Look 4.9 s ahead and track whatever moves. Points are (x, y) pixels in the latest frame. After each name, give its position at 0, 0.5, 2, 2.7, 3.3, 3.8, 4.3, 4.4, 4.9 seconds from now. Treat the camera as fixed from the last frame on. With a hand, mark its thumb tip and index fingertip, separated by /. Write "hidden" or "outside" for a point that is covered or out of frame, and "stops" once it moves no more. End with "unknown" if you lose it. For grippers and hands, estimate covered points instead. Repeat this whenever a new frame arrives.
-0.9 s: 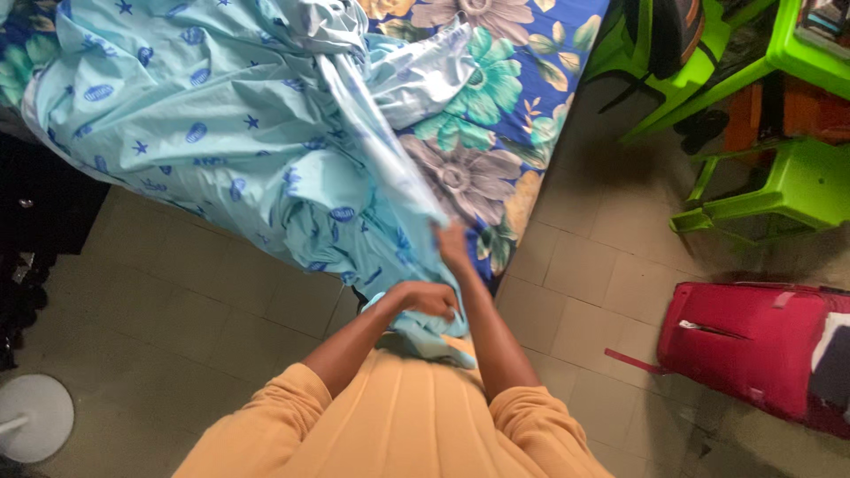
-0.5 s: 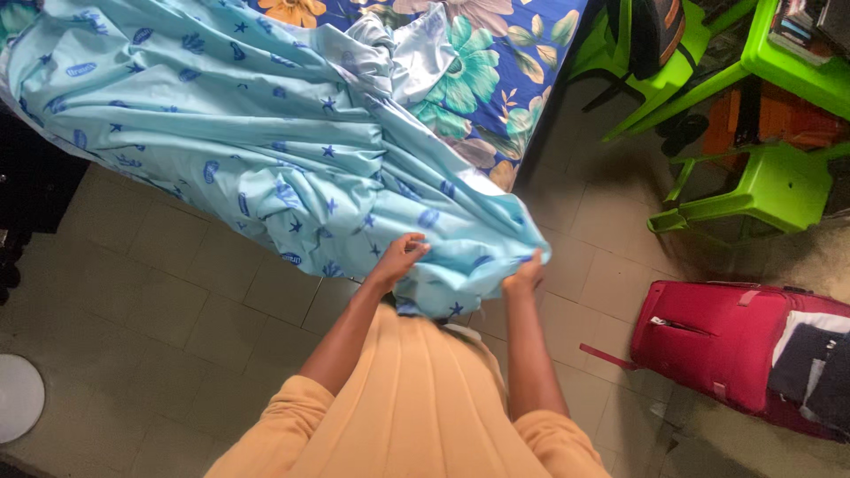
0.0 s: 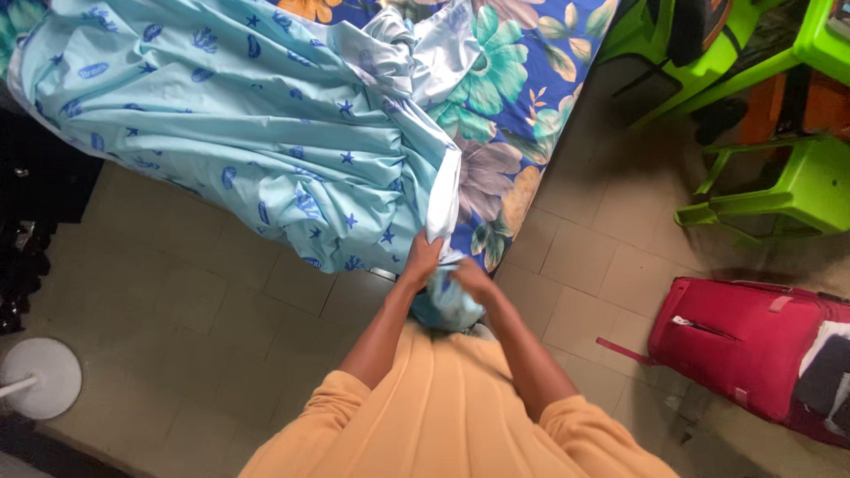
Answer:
light blue patterned bedsheet: (286, 139) (341, 163) (389, 170) (480, 107) (480, 103) (491, 95) (478, 99) (487, 96) (561, 6)
left hand: (441, 238)/(441, 229) (525, 290)/(526, 288) (566, 238)/(552, 239) (686, 86)/(676, 93) (678, 79)/(642, 78) (628, 77)/(592, 87) (610, 98)/(600, 84) (636, 93)/(632, 75) outside
right hand: (447, 273)/(441, 266) (493, 177)/(489, 179) (510, 183)/(509, 185) (560, 5)/(555, 20) (597, 56)/(593, 58) outside (630, 113)/(620, 116) (622, 62)/(611, 71) outside

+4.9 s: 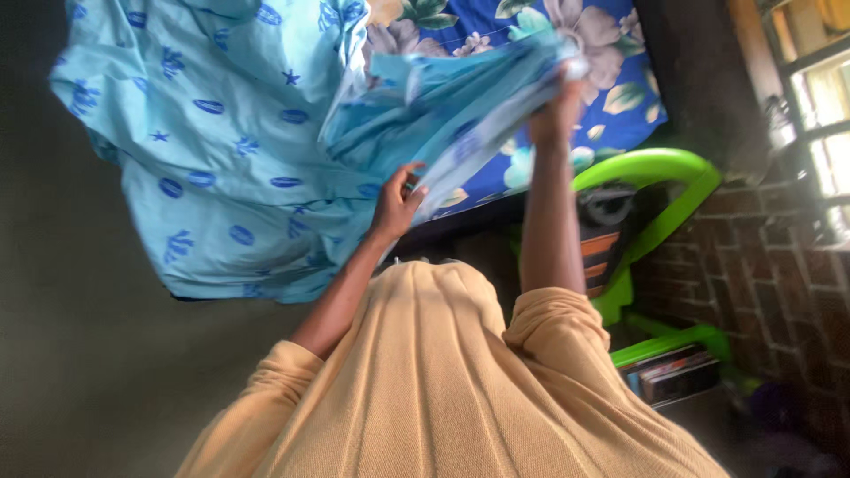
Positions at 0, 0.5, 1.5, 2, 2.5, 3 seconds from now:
light blue patterned bedsheet: (259, 139) (320, 132) (360, 108) (367, 106) (363, 103) (360, 99)
left hand: (423, 197)/(424, 173) (450, 225)/(449, 212) (414, 186)/(417, 199) (438, 208)/(439, 214) (429, 195)/(430, 203) (428, 189)/(429, 199)
right hand: (564, 72)/(556, 62) (564, 137)/(576, 146) (592, 121)/(612, 126) (626, 139)/(633, 135) (608, 78)/(622, 71) (614, 70)/(628, 43)

